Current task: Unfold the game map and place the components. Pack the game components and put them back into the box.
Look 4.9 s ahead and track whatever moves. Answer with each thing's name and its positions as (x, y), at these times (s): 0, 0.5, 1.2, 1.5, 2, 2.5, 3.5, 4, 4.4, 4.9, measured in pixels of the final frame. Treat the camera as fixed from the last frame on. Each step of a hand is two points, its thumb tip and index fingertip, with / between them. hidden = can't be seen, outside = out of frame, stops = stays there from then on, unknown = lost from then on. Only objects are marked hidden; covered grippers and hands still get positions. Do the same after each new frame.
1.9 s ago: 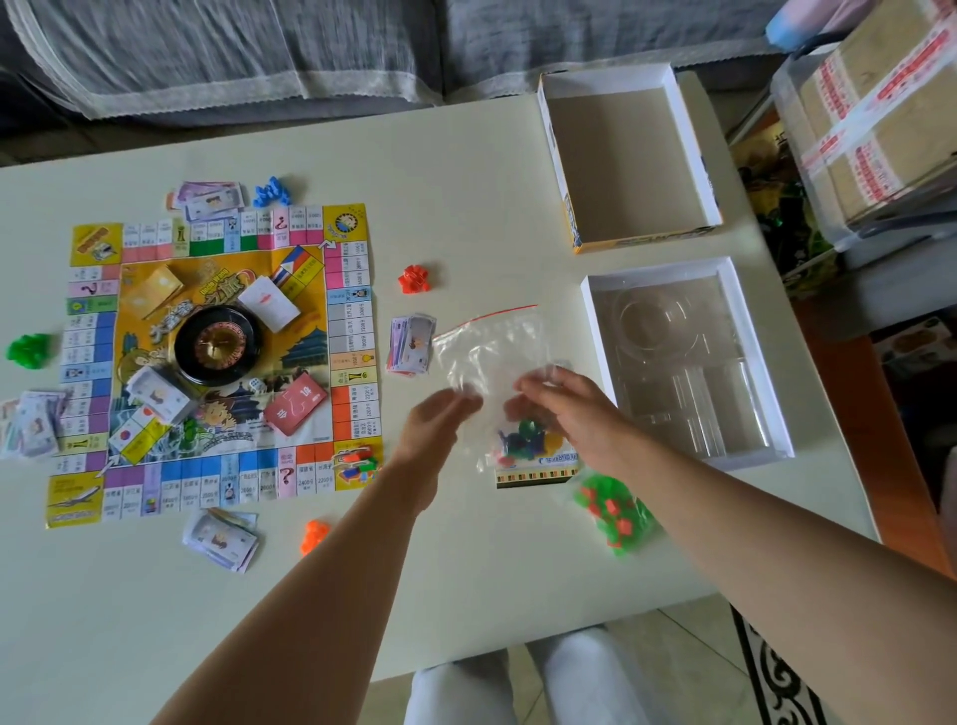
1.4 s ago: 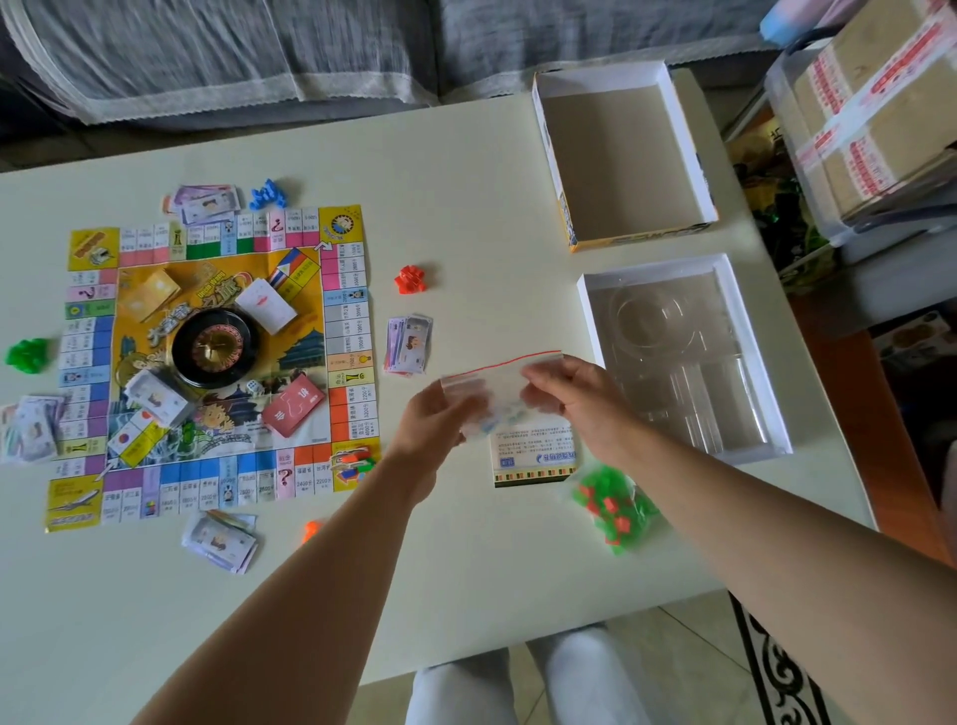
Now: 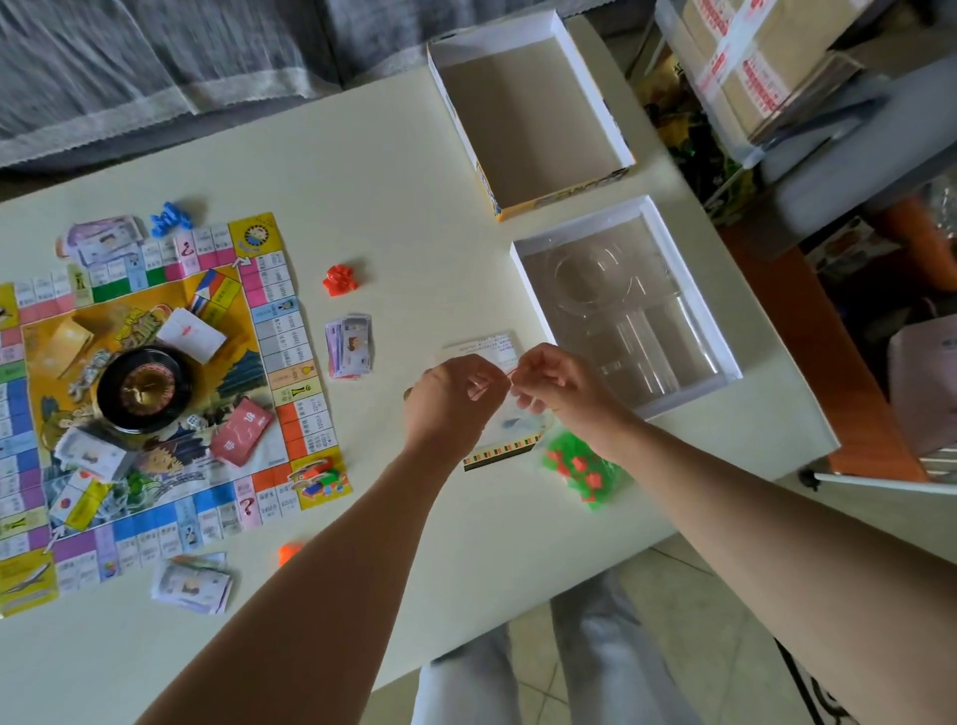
clear zip bag of small multicolored pieces: (508, 407) (595, 371) (638, 348) (650, 337) (652, 359) (669, 381) (668, 330) (675, 336) stops
left hand: (502, 377)/(504, 382) (532, 366)/(524, 372) (621, 367)/(617, 367) (645, 348)/(645, 352) (656, 369)/(656, 370) (640, 370)/(639, 372) (650, 369)/(643, 337) (560, 395)/(565, 394) (559, 474)/(539, 460) (554, 439)/(564, 445)
right hand: (512, 379)/(520, 378) (616, 341)/(626, 341) (673, 306)/(671, 307) (666, 359)/(661, 360) (662, 363)/(665, 357) (674, 375)/(657, 358) (686, 348)/(671, 342) (638, 402)/(640, 411) (586, 483)/(608, 457) (582, 463)/(589, 430)

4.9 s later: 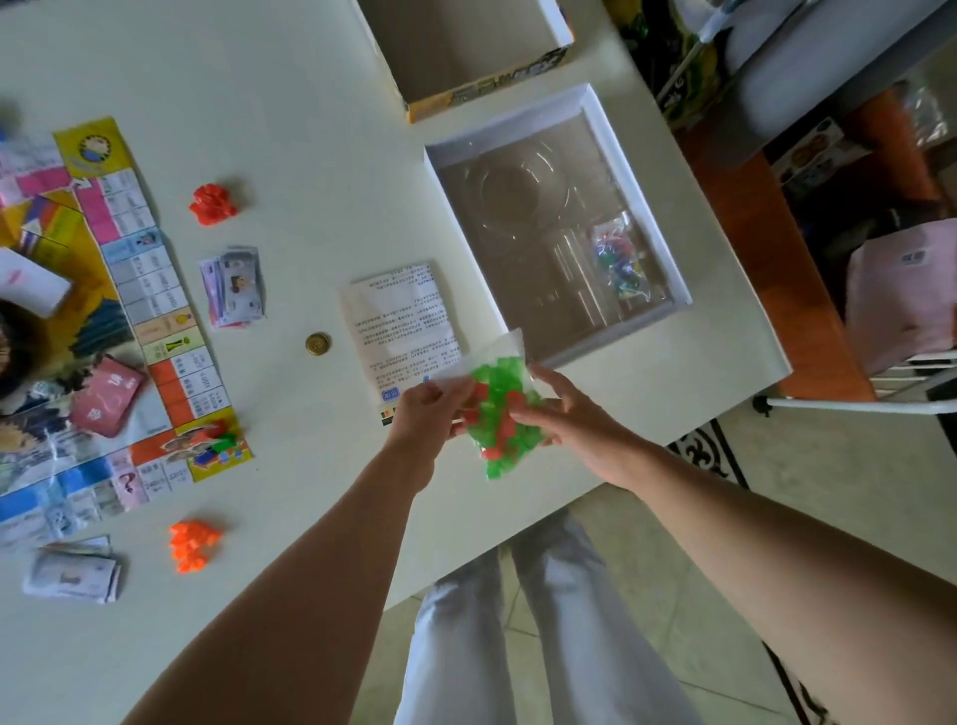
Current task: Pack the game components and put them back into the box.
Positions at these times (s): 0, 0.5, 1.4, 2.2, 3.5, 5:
bag of green and red houses: (498, 410) (571, 309) (555, 296) stops
printed instruction leaflet: (404, 336) (404, 336) (404, 336) (410, 341) (429, 375) (537, 190)
left hand: (472, 385)/(483, 392) (527, 323)/(514, 298) (411, 325)/(419, 307) (313, 344)/(305, 338) (420, 317)/(405, 305) (515, 204)/(514, 198)
right hand: (502, 411)/(517, 372) (573, 291)/(581, 292) (494, 282)/(476, 268) (409, 340)/(393, 301) (502, 235)/(485, 227) (581, 179)/(586, 114)

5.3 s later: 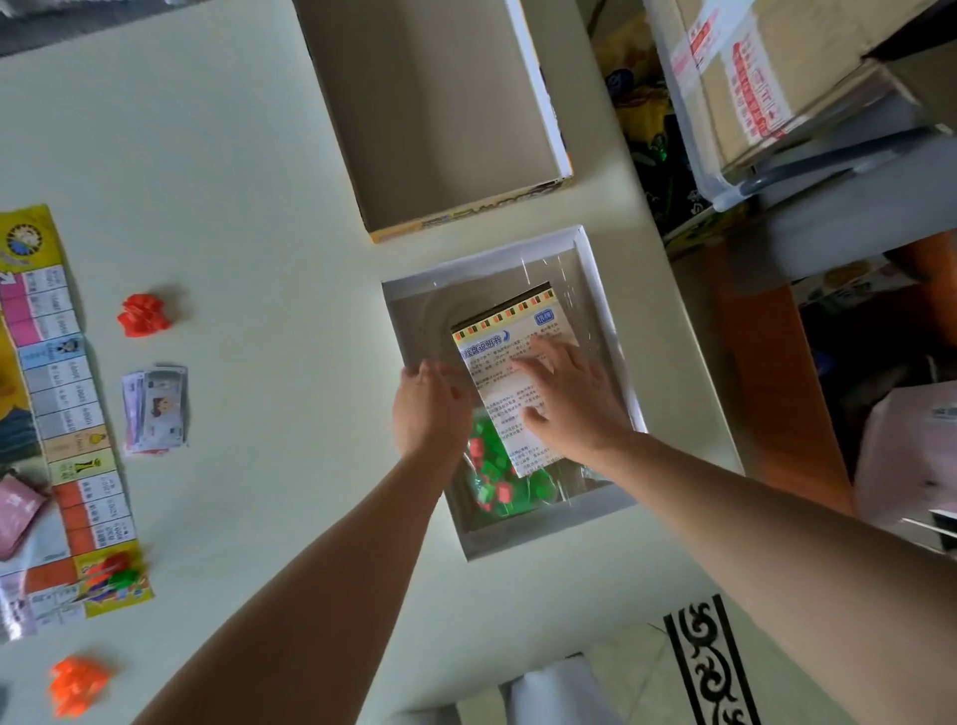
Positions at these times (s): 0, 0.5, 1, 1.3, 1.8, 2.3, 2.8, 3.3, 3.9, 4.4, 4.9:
printed instruction leaflet: (516, 378) (524, 402) (524, 402) (524, 402) (524, 402) hidden hidden hidden hidden hidden hidden
yellow illustrated game box lid: (434, 105) (434, 105) (426, 96) (434, 23) (389, 175) (532, 369) (517, 394) (519, 385) (469, 461) (421, 487) (419, 485)
left hand: (444, 381)/(452, 374) (408, 275)/(412, 226) (411, 264)/(425, 242) (400, 214)/(409, 205) (392, 275)/(411, 288) (427, 474)/(432, 501) (466, 527)/(461, 538) (467, 477)/(445, 467) (418, 510)/(353, 459) (410, 531)/(373, 461) (418, 518)/(371, 453)
right hand: (523, 404)/(515, 351) (506, 313)/(500, 261) (496, 296)/(494, 263) (482, 237)/(417, 289) (540, 252)/(512, 252) (658, 428)/(656, 431) (627, 451)/(642, 434) (599, 411)/(638, 397) (499, 526)/(520, 545) (466, 462)/(470, 408) (471, 429)/(479, 366)

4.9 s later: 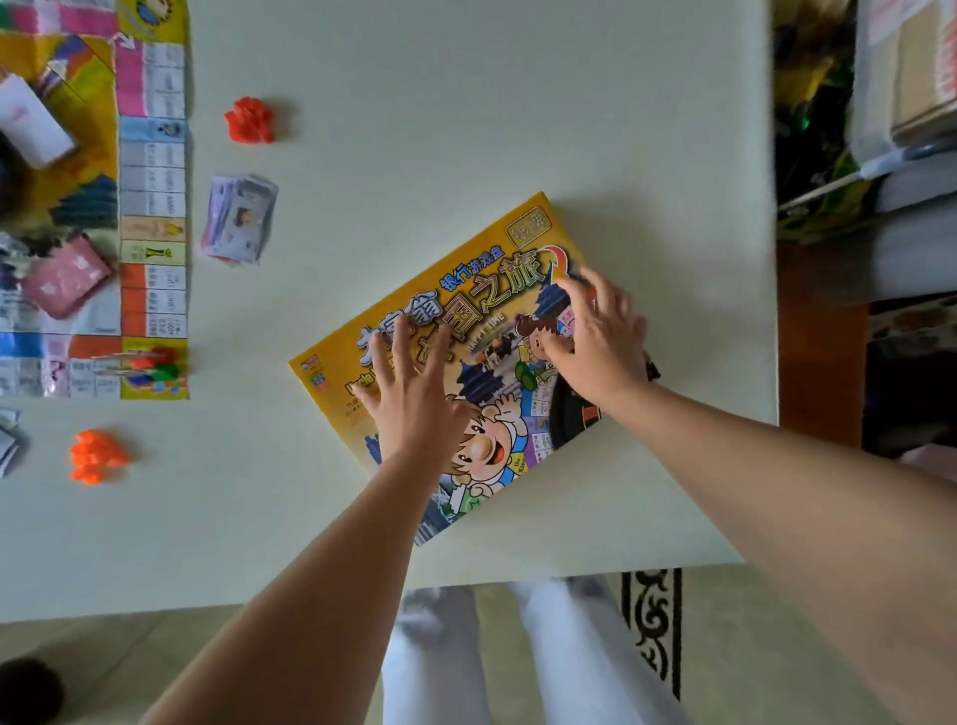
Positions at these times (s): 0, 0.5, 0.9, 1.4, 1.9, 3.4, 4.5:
yellow illustrated game box lid: (476, 366) (477, 396) (451, 400) (163, 439) outside outside outside
left hand: (465, 397)/(440, 320) (391, 439)/(375, 466) (312, 456)/(297, 476) (95, 620)/(189, 580) outside outside outside
right hand: (542, 328)/(568, 270) (562, 343)/(589, 370) (545, 359)/(562, 381) (277, 464)/(326, 469) outside outside outside

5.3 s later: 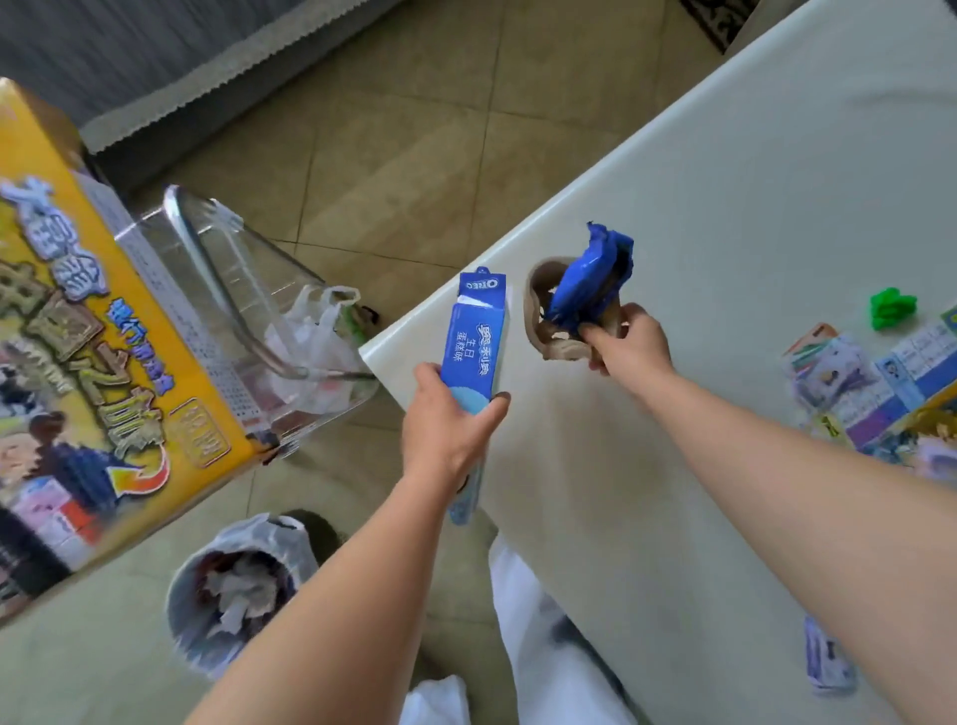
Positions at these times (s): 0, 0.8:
blue Oreo carton: (473, 389) outside
brown paper cup with blue wrapper: (577, 299) outside
left hand: (507, 390)/(452, 378) (193, 703)/(166, 721)
right hand: (581, 328)/(598, 329) (250, 646)/(255, 656)

